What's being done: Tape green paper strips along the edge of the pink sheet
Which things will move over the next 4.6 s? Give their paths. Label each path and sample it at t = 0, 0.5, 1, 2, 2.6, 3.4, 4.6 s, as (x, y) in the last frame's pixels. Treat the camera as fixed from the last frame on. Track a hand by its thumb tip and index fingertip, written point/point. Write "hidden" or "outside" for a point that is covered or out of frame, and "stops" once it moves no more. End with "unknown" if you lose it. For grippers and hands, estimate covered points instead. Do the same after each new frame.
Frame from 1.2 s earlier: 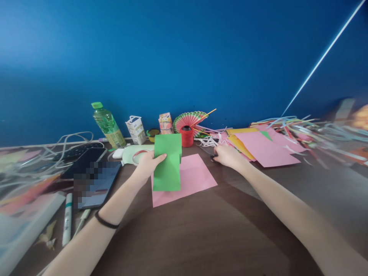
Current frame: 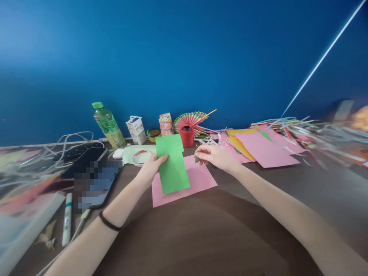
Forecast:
green paper sheet: (173, 164) (172, 162) (184, 160) (143, 154) stops
long green paper strip: (240, 175) (240, 175) (240, 175) (240, 175) (233, 174) (194, 167) (178, 176)
left hand: (150, 155)/(151, 154) (148, 159)/(149, 155) (145, 159)/(141, 153) (158, 172)/(158, 162) (165, 188)/(168, 170) (172, 168)/(175, 166) (172, 192)/(172, 173)
right hand: (176, 155)/(177, 159) (172, 165)/(173, 168) (183, 149)/(183, 154) (200, 152)/(203, 152) (204, 150)/(201, 150) (181, 143)/(190, 145) (185, 171)/(185, 169)

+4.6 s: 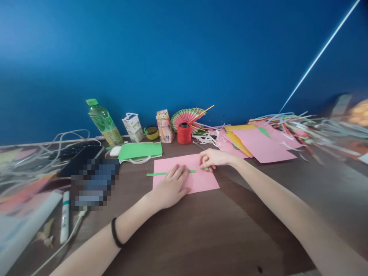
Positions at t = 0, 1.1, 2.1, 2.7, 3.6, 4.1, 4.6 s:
left hand: (169, 188)/(170, 170) (177, 183)/(175, 165) (173, 180)/(169, 165) (174, 180)/(175, 169) (175, 182)/(177, 170) unknown

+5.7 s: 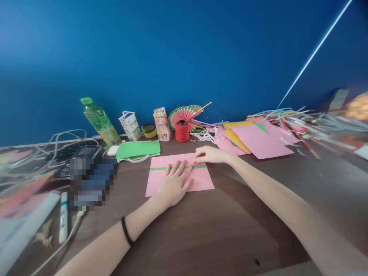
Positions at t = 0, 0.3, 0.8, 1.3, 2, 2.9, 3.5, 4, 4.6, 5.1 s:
green paper sheet: (138, 150) (138, 150) (140, 149) (127, 140) (133, 148) stops
white tape roll: (137, 159) (137, 159) (134, 149) (131, 141) (164, 139) (178, 155) (175, 156) (175, 154) (175, 155) (169, 156)
right hand: (175, 160)/(175, 163) (176, 160)/(175, 163) (178, 152)/(177, 156) (179, 151)/(176, 154) (176, 141)/(171, 142) (171, 151)/(161, 144) (170, 150)/(158, 148) (167, 150)/(171, 148) (168, 152)/(172, 152) (167, 155)/(173, 156)

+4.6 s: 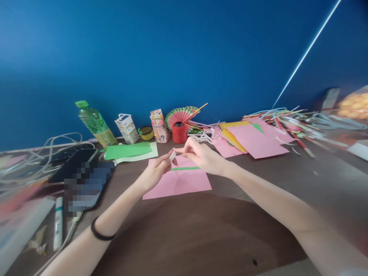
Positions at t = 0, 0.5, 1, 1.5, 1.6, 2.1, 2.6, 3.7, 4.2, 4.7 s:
long green paper strip: (178, 169) (178, 169) (178, 169) (178, 169) (178, 169) (178, 169) (179, 169) (169, 169) stops
white tape roll: (171, 156) (166, 158) (137, 153) (142, 156) stops
small piece of white tape: hidden (173, 152) (175, 151) (175, 157) (174, 157) (173, 165) hidden hidden (187, 157) (187, 157)
left hand: (151, 158)/(157, 165) (145, 157)/(149, 164) (130, 157)/(127, 160) (140, 153)/(143, 153) (148, 154)/(151, 156) (154, 163)/(154, 168) (159, 175)/(162, 171) (166, 157)/(166, 162) stops
right hand: (164, 154)/(168, 154) (163, 157)/(169, 157) (164, 151)/(168, 151) (163, 155)/(161, 155) (163, 157)/(160, 157) (170, 155)/(166, 155) (184, 168)/(184, 166) (174, 152)/(169, 153) stops

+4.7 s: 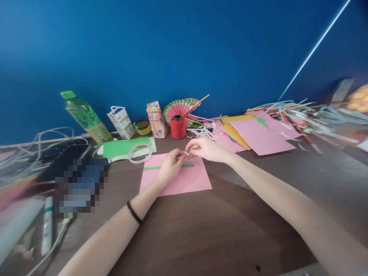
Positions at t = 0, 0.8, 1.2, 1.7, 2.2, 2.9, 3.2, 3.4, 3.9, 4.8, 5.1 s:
right hand: (171, 151)/(167, 152) (171, 152)/(167, 153) (173, 154)/(166, 154) (172, 155)/(168, 153) (172, 154)/(168, 153) (173, 152)/(170, 153) (175, 151)/(171, 152) (175, 152)/(169, 153) (172, 155)/(169, 157) (173, 158)/(170, 160) (175, 158)/(172, 158)

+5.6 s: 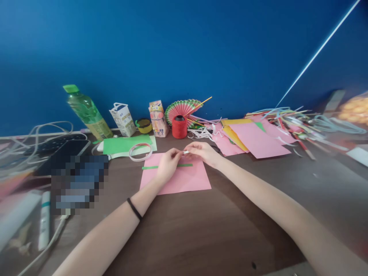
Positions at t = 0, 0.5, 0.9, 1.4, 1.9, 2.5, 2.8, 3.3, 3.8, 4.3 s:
long green paper strip: (168, 166) (168, 166) (168, 166) (163, 179) (161, 174) (180, 157) (182, 159) stops
left hand: (162, 152)/(163, 157) (162, 153)/(167, 154) (164, 155)/(165, 149) (169, 164)/(165, 168) (158, 149)/(159, 150) (160, 157)/(162, 159) (162, 158)/(165, 161) stops
right hand: (168, 148)/(167, 149) (168, 151)/(169, 152) (174, 147)/(175, 148) (174, 147)/(175, 148) (169, 153)/(170, 153) stops

